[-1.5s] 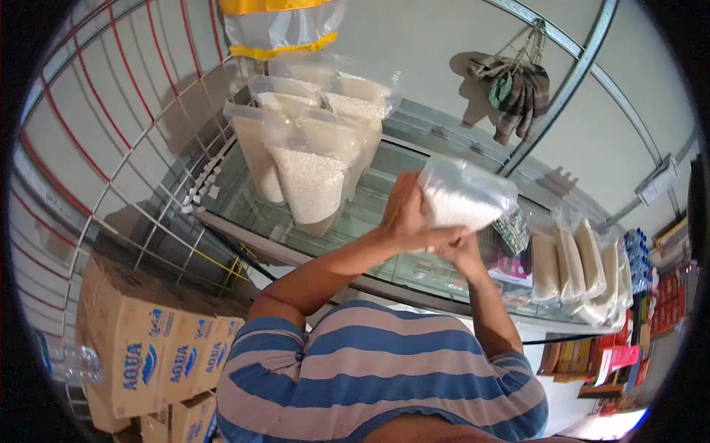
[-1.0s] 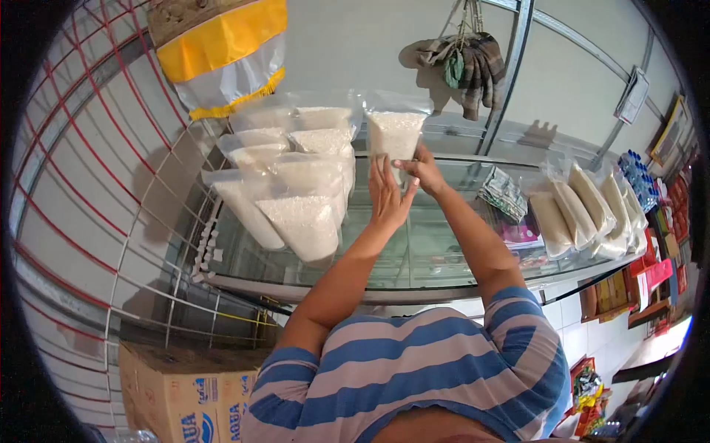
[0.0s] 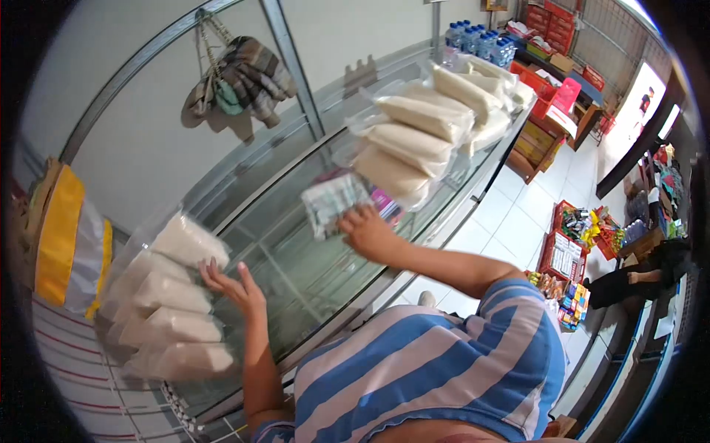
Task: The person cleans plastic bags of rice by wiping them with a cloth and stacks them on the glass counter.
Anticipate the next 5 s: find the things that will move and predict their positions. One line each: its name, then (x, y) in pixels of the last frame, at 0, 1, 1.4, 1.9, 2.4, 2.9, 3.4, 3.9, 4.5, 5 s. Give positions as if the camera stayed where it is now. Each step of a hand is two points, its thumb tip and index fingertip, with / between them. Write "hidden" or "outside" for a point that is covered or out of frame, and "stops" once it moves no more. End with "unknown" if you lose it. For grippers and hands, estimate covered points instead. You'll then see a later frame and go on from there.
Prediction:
green and white checked cloth: (335, 203) (456, 193) (479, 112) (506, 100) (527, 173) (411, 199) (327, 218) (327, 218) (334, 209) (366, 246)
clear plastic bag of rice: (427, 116) (412, 126) (412, 123) (515, 135) (549, 184) (335, 253) (234, 261) (202, 262) (199, 271) (196, 268)
left hand: (237, 260)/(214, 256) (368, 104)/(355, 121) (371, 95)/(362, 109) (489, 107)/(480, 97) (530, 178)/(531, 158) (285, 286)/(277, 279) (198, 282)/(181, 275) (232, 274)/(194, 280) (219, 278)/(185, 290) (354, 163)/(332, 155)
right hand: (347, 237)/(342, 221) (477, 205)/(468, 192) (488, 139)/(493, 121) (514, 133)/(522, 106) (540, 166)/(540, 133) (390, 254)/(369, 228) (270, 295)/(252, 253) (231, 280)/(229, 251) (335, 235)/(331, 220) (367, 275)/(362, 251)

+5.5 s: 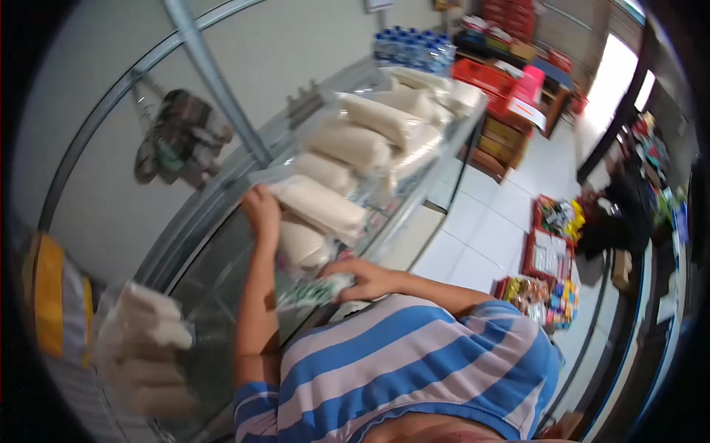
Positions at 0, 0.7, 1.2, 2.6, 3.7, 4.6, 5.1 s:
green and white checked cloth: (313, 291) (255, 307) (237, 381) (214, 276) (327, 290) (224, 303) (271, 260)
clear plastic bag of rice: (316, 206) (259, 351) (153, 384) (161, 349) stops
clear plastic bag of rice: (303, 241) (303, 241) (303, 241) (303, 241) (296, 233) (239, 207) (287, 294)
left hand: (259, 188)/(263, 196) (230, 330)/(230, 325) (142, 410)/(139, 387) (188, 366)/(161, 366) (300, 219)/(267, 214) (239, 309)/(218, 289) (241, 296)/(243, 287)
right hand: (341, 298)/(324, 284) (268, 325)/(246, 281) (260, 370)/(247, 375) (196, 356)/(182, 335) (355, 299)/(332, 290) (250, 321)/(210, 286) (290, 260)/(276, 237)

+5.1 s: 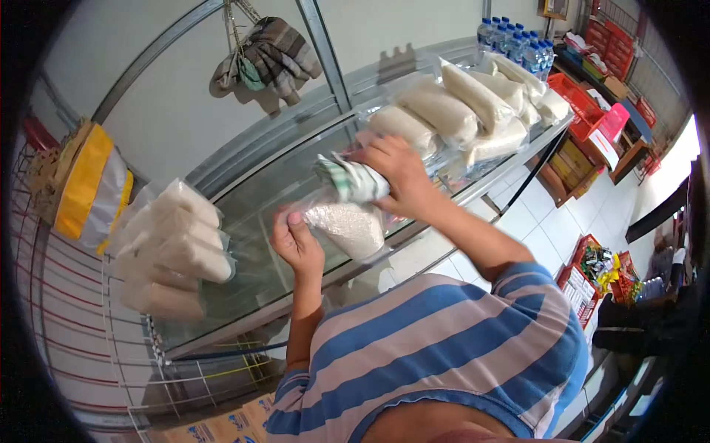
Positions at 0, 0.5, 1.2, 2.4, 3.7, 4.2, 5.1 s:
green and white checked cloth: (353, 179) (383, 251) (318, 179) (318, 179) (332, 179) (318, 251) (506, 112)
clear plastic bag of rice: (346, 225) (347, 208) (199, 292) (191, 290) stops
left hand: (297, 214)/(303, 206) (357, 226)/(333, 201) (204, 302)/(191, 284) (220, 297)/(179, 301) (223, 309)/(205, 312) (295, 267)/(294, 266) (446, 62)/(443, 82)
right hand: (361, 192)/(355, 166) (394, 259)/(391, 246) (346, 188)/(342, 165) (321, 180)/(322, 160) (337, 185)/(342, 177) (336, 265)/(323, 249) (487, 134)/(506, 113)

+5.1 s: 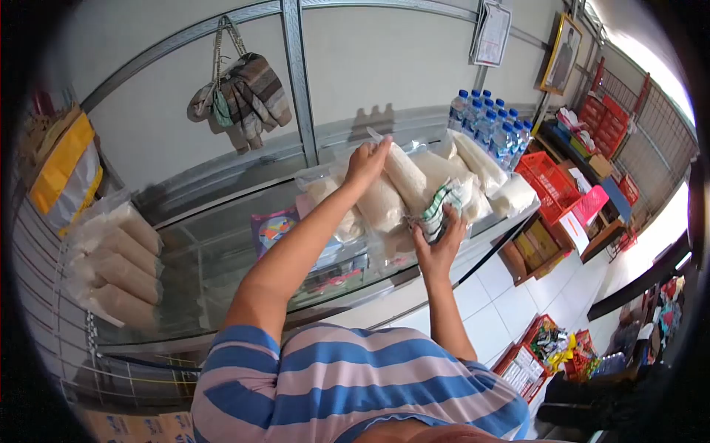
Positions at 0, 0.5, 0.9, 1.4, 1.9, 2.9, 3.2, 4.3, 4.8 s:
green and white checked cloth: (440, 208) (435, 248) (419, 257) (280, 250) (311, 283) (342, 264) stops
clear plastic bag of rice: (405, 175) (419, 190) (361, 255) (282, 287) (284, 267) (282, 250) (201, 195) (164, 207) (160, 210)
clear plastic bag of rice: (378, 203) (378, 203) (378, 203) (378, 203) (378, 203) (378, 203) (378, 203) (373, 187) (363, 162)
left hand: (389, 142)/(384, 163) (386, 137)/(395, 156) (345, 237)/(352, 241) (269, 254)/(278, 257) (235, 247)/(256, 250) (256, 284)/(252, 257) (191, 227)/(177, 209) (182, 215)/(150, 223) (177, 217)/(146, 220)
right hand: (414, 229)/(442, 208) (424, 261)/(448, 245) (423, 268)/(445, 239) (283, 273)/(289, 235) (294, 294)/(318, 272) (284, 284)/(283, 246) (201, 232)/(208, 203) (340, 177)/(354, 162) (355, 189)/(379, 161)

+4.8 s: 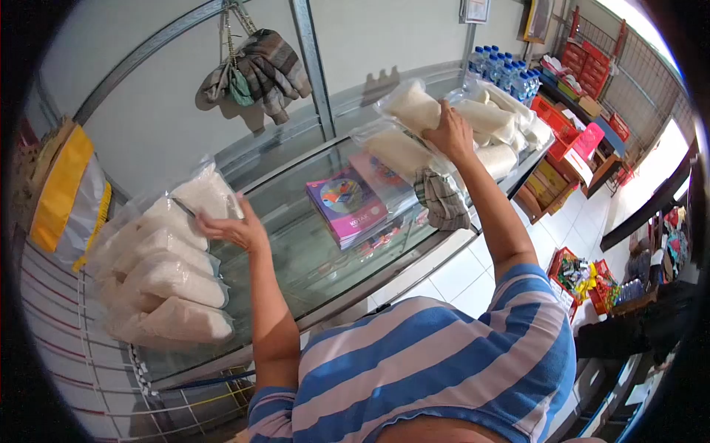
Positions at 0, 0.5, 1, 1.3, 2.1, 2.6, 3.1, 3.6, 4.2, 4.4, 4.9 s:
green and white checked cloth: (442, 199) (442, 199) (431, 190) (437, 139) (344, 241) (370, 203) (431, 184) stops
clear plastic bag of rice: (419, 112) (320, 189) (334, 202) (339, 201) (327, 195) (336, 209) (352, 200) (221, 199) (215, 196) (216, 202) (211, 217)
left hand: (239, 195)/(202, 207) (349, 230)/(324, 196) (347, 230)/(324, 199) (338, 213)/(312, 194) (323, 215)/(308, 196) (318, 217)/(303, 196) (350, 233)/(307, 195) (216, 203)/(181, 211) (210, 208)/(183, 221) (222, 211)/(188, 221) (232, 220)/(206, 209)
right hand: (423, 135)/(440, 108) (331, 225)/(363, 174) (429, 204)/(441, 182) (425, 171)/(435, 140) (359, 254)/(353, 239) (379, 221)/(374, 207) (368, 256)/(360, 221) (249, 241)/(241, 216) (256, 246)/(245, 223) (257, 241)/(249, 223) (288, 201)/(287, 185)

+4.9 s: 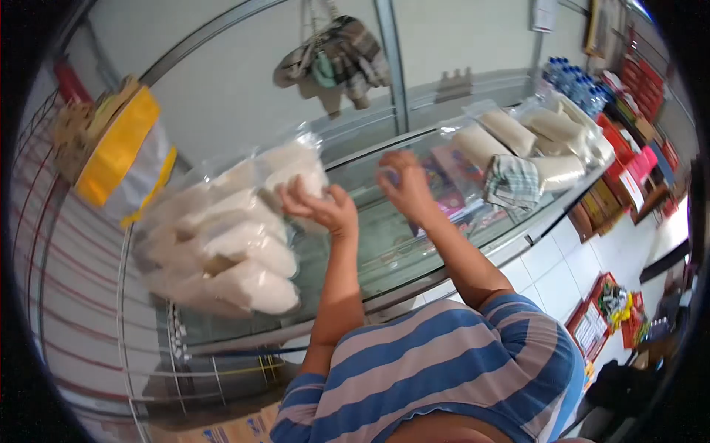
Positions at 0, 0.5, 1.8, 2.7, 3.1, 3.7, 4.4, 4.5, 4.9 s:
green and white checked cloth: (511, 182) (511, 157) (513, 195) (543, 131) (527, 162) (501, 168) (506, 190) stops
clear plastic bag of rice: (479, 146) (479, 146) (501, 163) (491, 171) (493, 165) (464, 188) (331, 212) (329, 211) (333, 205)
left hand: (324, 190)/(301, 175) (400, 193)/(401, 179) (501, 172)/(485, 165) (482, 156)/(481, 154) (480, 159)/(479, 158) (477, 212)/(443, 184) (331, 253)/(293, 242) (331, 256)/(295, 243) (329, 252)/(298, 234)
right hand: (382, 180)/(383, 164) (518, 152)/(522, 136) (523, 183)/(529, 169) (529, 146)/(534, 129) (530, 172)/(524, 157) (499, 184)/(497, 165) (346, 247)/(347, 217) (345, 249)/(347, 222) (339, 244)/(347, 220)

